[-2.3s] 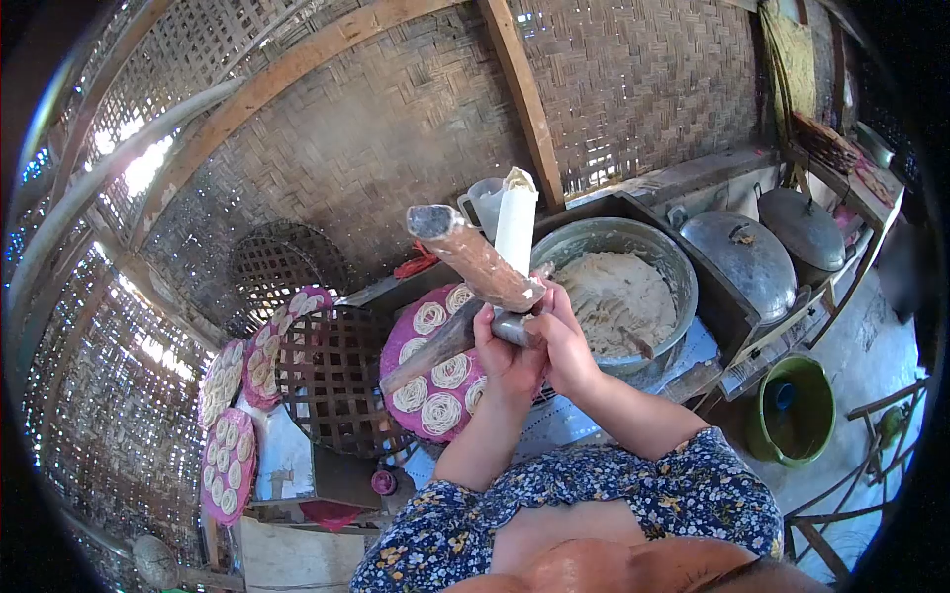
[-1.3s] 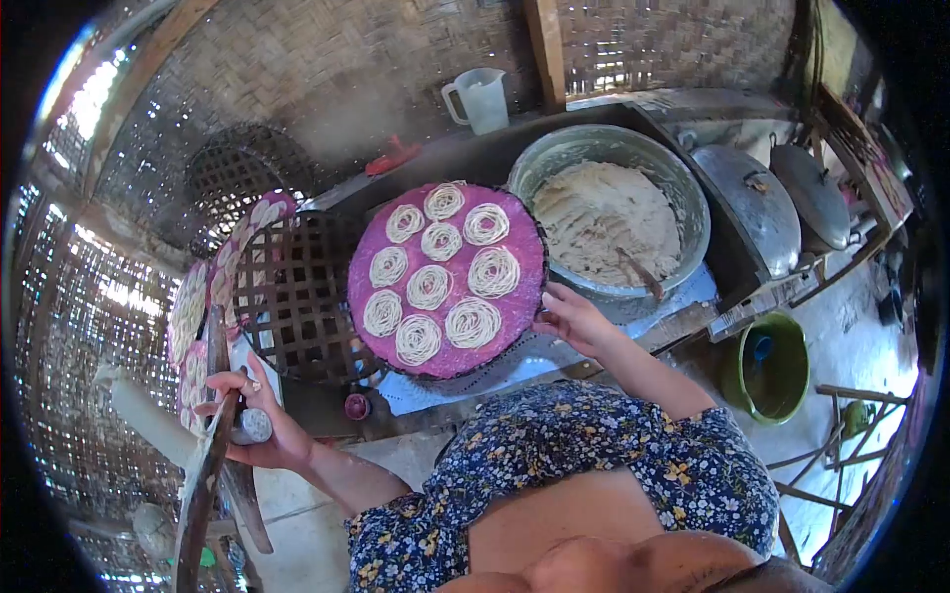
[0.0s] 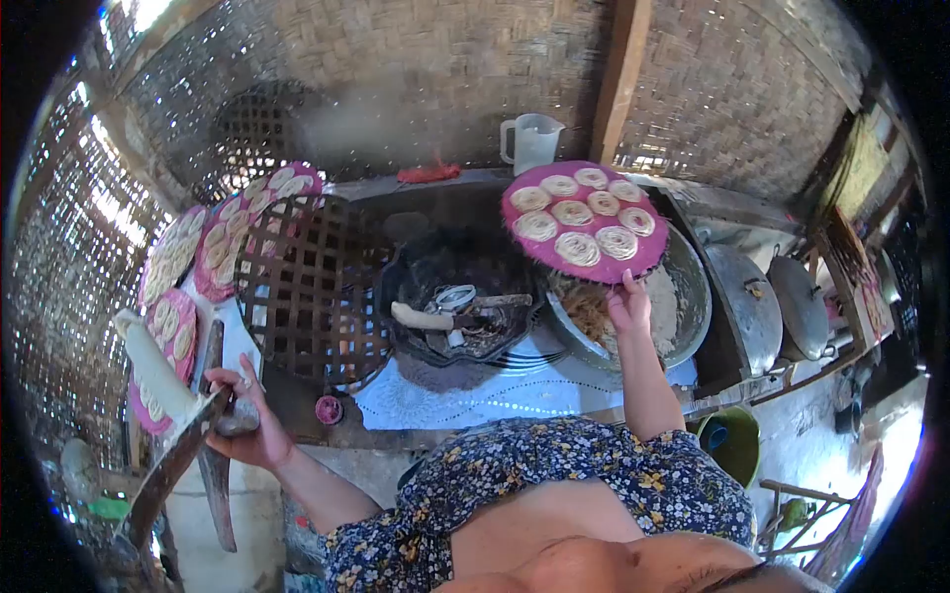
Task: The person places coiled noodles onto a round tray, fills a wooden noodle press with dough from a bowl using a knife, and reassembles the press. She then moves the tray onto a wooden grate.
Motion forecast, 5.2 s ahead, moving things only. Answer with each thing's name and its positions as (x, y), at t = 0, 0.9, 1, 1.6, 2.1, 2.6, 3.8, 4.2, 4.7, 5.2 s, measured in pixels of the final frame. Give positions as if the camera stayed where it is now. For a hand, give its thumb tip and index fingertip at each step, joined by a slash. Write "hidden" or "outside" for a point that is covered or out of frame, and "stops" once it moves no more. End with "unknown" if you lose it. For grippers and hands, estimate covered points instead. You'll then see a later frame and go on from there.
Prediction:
wooden noodle press with white plunger: (200, 415) (218, 408) (218, 410) (216, 409) (259, 369) (375, 310) (439, 297) (436, 303) stops
metal pick with wooden handle: (502, 301) (502, 301) (491, 303) (600, 309) (644, 318) (734, 336) (499, 453) (494, 457) stops
left hand: (206, 429)/(204, 385) (217, 424)/(214, 384) (218, 424)/(214, 385) (216, 422)/(215, 387) (228, 387)/(218, 348) (423, 282)/(394, 265) (486, 281)/(463, 259) (486, 288)/(459, 264) stops
right hand: (626, 271)/(629, 263) (519, 292)/(519, 279) (507, 300)/(506, 290) (623, 286)/(618, 280) (672, 305)/(664, 300) (791, 358)/(780, 305) (529, 475)/(521, 469) (522, 480)/(516, 477) (515, 482)/(520, 483) (522, 487)/(518, 479)

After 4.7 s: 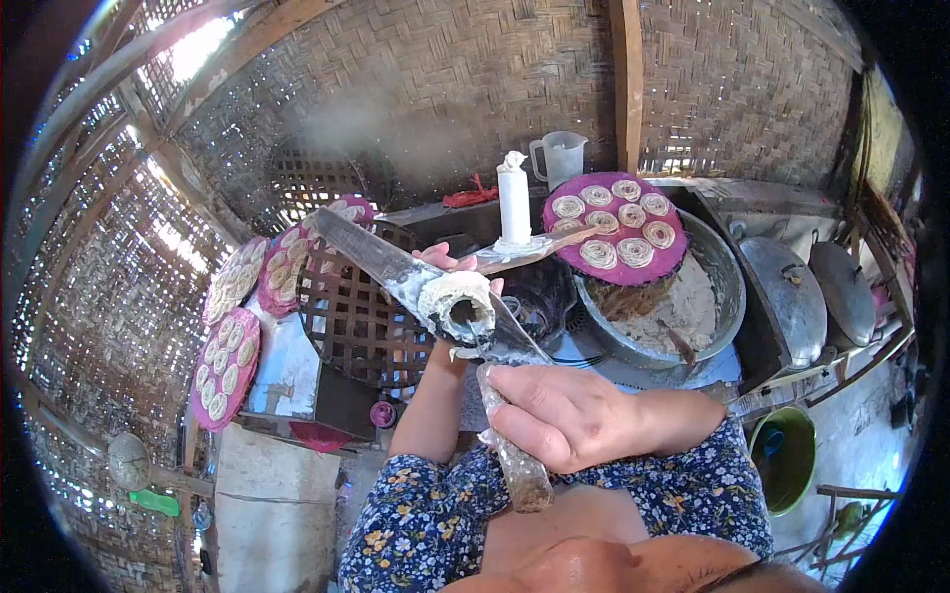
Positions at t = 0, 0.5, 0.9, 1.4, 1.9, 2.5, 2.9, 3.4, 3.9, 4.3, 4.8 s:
metal pick with wooden handle: (511, 430) (513, 427) (515, 425) (514, 410) (539, 409) (534, 405) (528, 399) (538, 388) (538, 392) (554, 418) (548, 413)
left hand: (503, 282)/(477, 259) (500, 280)/(472, 258) (503, 283)/(475, 261) (501, 278)/(470, 258) (495, 282)/(447, 249) (496, 281)/(447, 250) (487, 274)/(448, 247) (476, 274)/(444, 249) (484, 277)/(448, 253) (498, 279)/(473, 261) (507, 286)/(484, 268)
right hand: (512, 423)/(502, 406) (516, 426)/(501, 404) (518, 423)/(504, 403) (512, 406)/(508, 381) (507, 408)/(536, 378) (508, 410)/(532, 377) (504, 404)/(523, 371) (514, 399)/(530, 363) (518, 397)/(533, 367) (528, 417)/(546, 390) (522, 418)/(540, 386)

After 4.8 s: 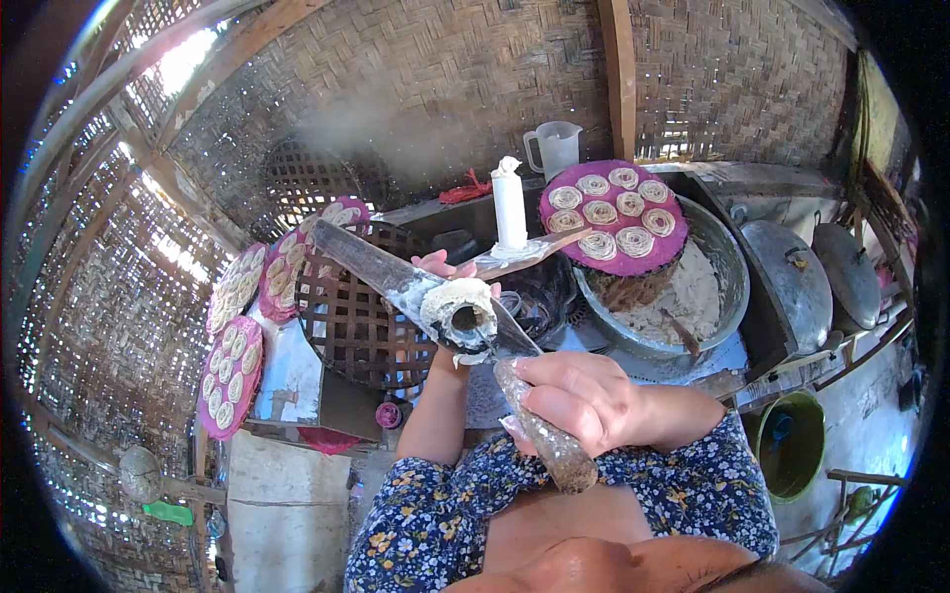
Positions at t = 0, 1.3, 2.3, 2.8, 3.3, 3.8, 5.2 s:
metal pick with wooden handle: (539, 420) (540, 400) (540, 392) (540, 392) (531, 393) (544, 410) (552, 401)
left hand: (501, 285)/(476, 268) (483, 268)/(453, 251) (448, 280)/(443, 251) (431, 280)/(439, 252) (470, 277)/(444, 254) (499, 284)/(473, 264) (496, 282)/(485, 272)
right hand: (514, 424)/(529, 393) (509, 405)/(534, 371) (507, 398)/(536, 362) (507, 398)/(534, 363) (502, 398)/(525, 364) (510, 415)/(535, 381) (522, 408)/(544, 374)

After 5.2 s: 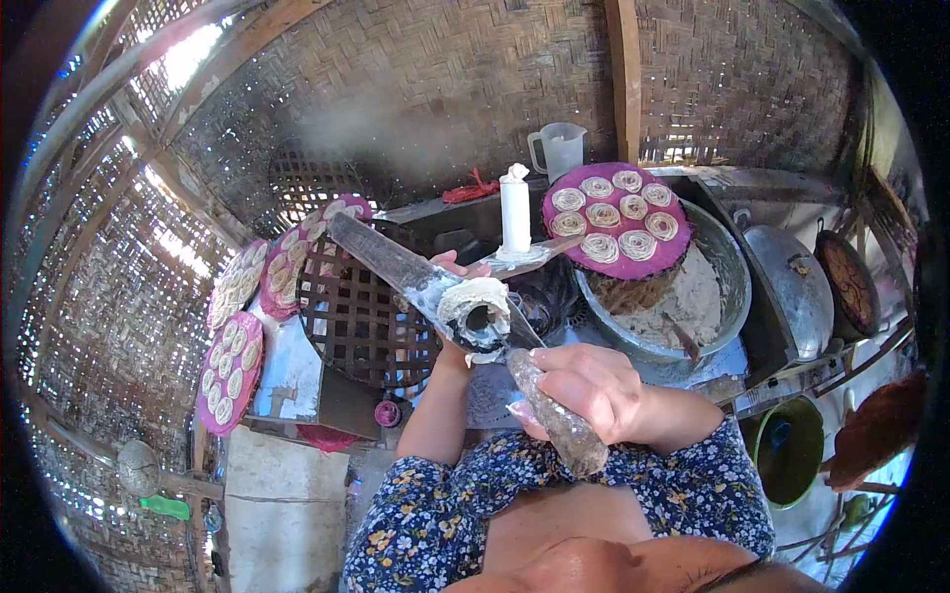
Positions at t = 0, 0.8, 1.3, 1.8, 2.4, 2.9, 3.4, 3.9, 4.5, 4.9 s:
wooden noodle press with white plunger: (473, 299) (472, 297) (472, 297) (422, 290) (440, 271) (434, 272) (435, 274) (434, 275) (334, 307) (312, 360)
metal pick with wooden handle: (551, 406) (545, 400) (544, 402) (674, 370) (582, 278) (577, 285) (589, 278) (609, 266) (599, 268) (501, 325)
left hand: (497, 284)/(487, 274) (481, 279)/(455, 256) (490, 288)/(466, 264) (437, 269)/(408, 247) (420, 281)/(461, 263) (418, 285)/(459, 264) (416, 286)/(461, 263) (417, 289)/(461, 266) (324, 322)/(344, 296) (304, 366)/(314, 339)
right hand: (521, 412)/(544, 379) (518, 403)/(546, 372) (517, 404)/(545, 373) (682, 379)/(700, 329) (604, 259)/(591, 264) (593, 263)/(583, 270) (611, 253)/(600, 260) (625, 245)/(612, 251) (601, 266)/(605, 259) (529, 325)/(509, 314)

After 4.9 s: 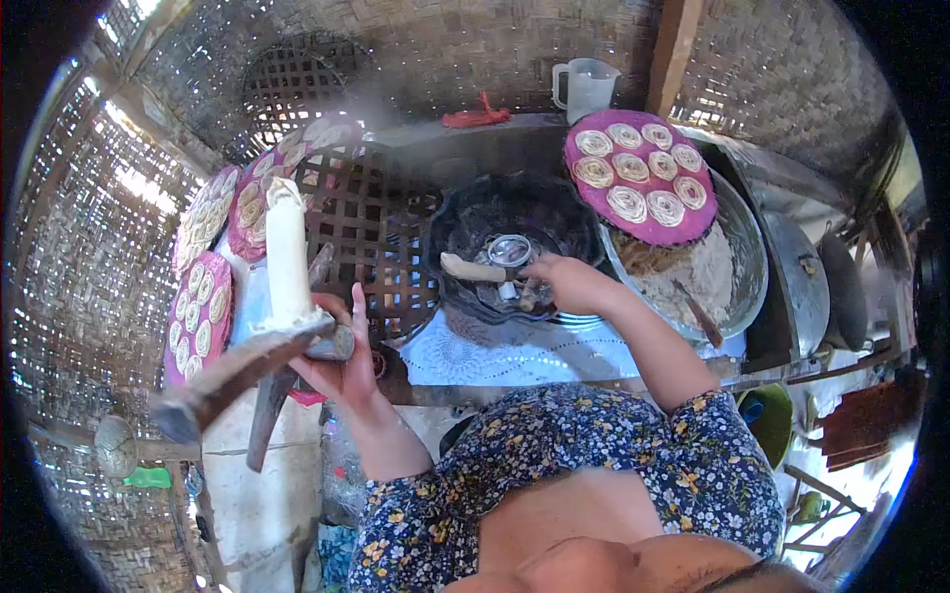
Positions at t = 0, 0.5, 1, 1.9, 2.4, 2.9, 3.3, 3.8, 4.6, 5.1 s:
wooden noodle press with white plunger: (292, 334) (304, 342) (301, 325) (287, 342) (286, 347) (285, 350) (284, 352) (281, 361) (294, 347) (286, 359)
metal pick with wooden handle: (531, 292) (489, 286) stops
knife with pale handle: (481, 271) (457, 249) (557, 180) (573, 181) (573, 182) (573, 185) (585, 198) (659, 247) (598, 367) (652, 309)
left hand: (282, 342)/(294, 305) (283, 343)/(287, 313) (281, 335)/(284, 300) (273, 353)/(275, 318) (270, 357)/(272, 326) (271, 358)/(271, 326) (271, 362)/(269, 328) (269, 369)/(270, 333) (285, 356)/(295, 319) (272, 365)/(278, 326)
right hand: (552, 287)/(529, 271) (460, 263)/(462, 239) (581, 129)/(586, 135) (595, 140)/(599, 147) (596, 141)/(601, 149) (613, 153)/(601, 140) (639, 178)/(618, 136) (697, 183)/(683, 170) (587, 387)/(589, 382) (707, 295)/(700, 274)

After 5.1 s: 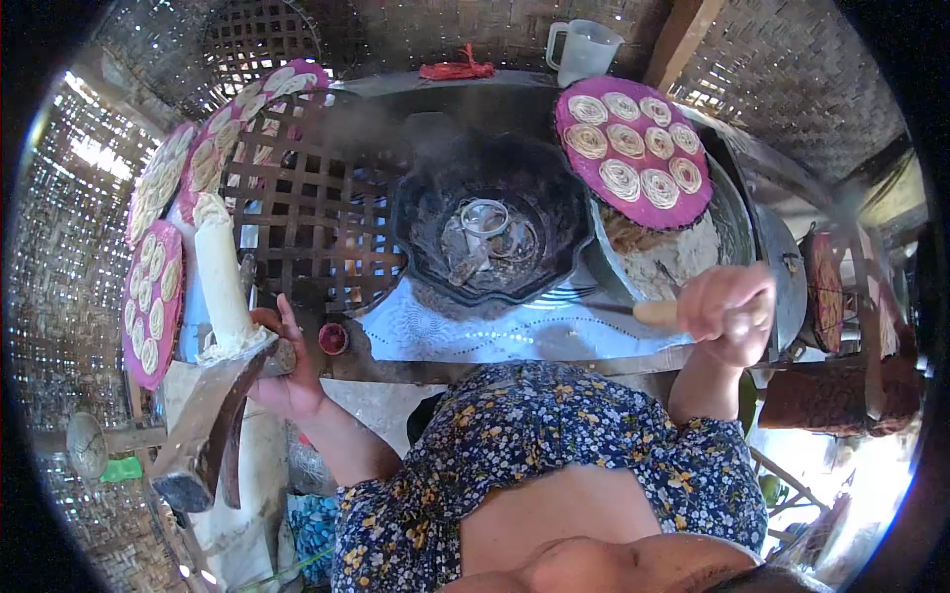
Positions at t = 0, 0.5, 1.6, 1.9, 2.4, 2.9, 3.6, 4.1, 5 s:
wooden noodle press with white plunger: (237, 359) (238, 368) (227, 381) (227, 394) (184, 496) (200, 527) (286, 520) (387, 581) (330, 521)
round pink tray of coiled noodles: (632, 151) (632, 151) (637, 150) (643, 149) (610, 143) (492, 221) (501, 227) stops
knife with pale handle: (656, 313) (471, 248) (453, 225) (453, 225) (453, 225) hidden hidden hidden hidden
left hand: (223, 366)/(225, 320) (223, 384)/(222, 337) (210, 402)/(201, 361) (203, 433)/(190, 389) (194, 525)/(169, 487) (212, 554)/(190, 523) (271, 553)/(235, 529) outside (317, 542)/(281, 532)
right hand: (738, 326)/(732, 299) (498, 232)/(502, 173) (659, 222)/(659, 211) (672, 219)/(675, 205) (686, 256)/(686, 218) (597, 291)/(591, 256) (629, 347)/(622, 328) (685, 358)/(694, 330) (484, 554)/(454, 551)

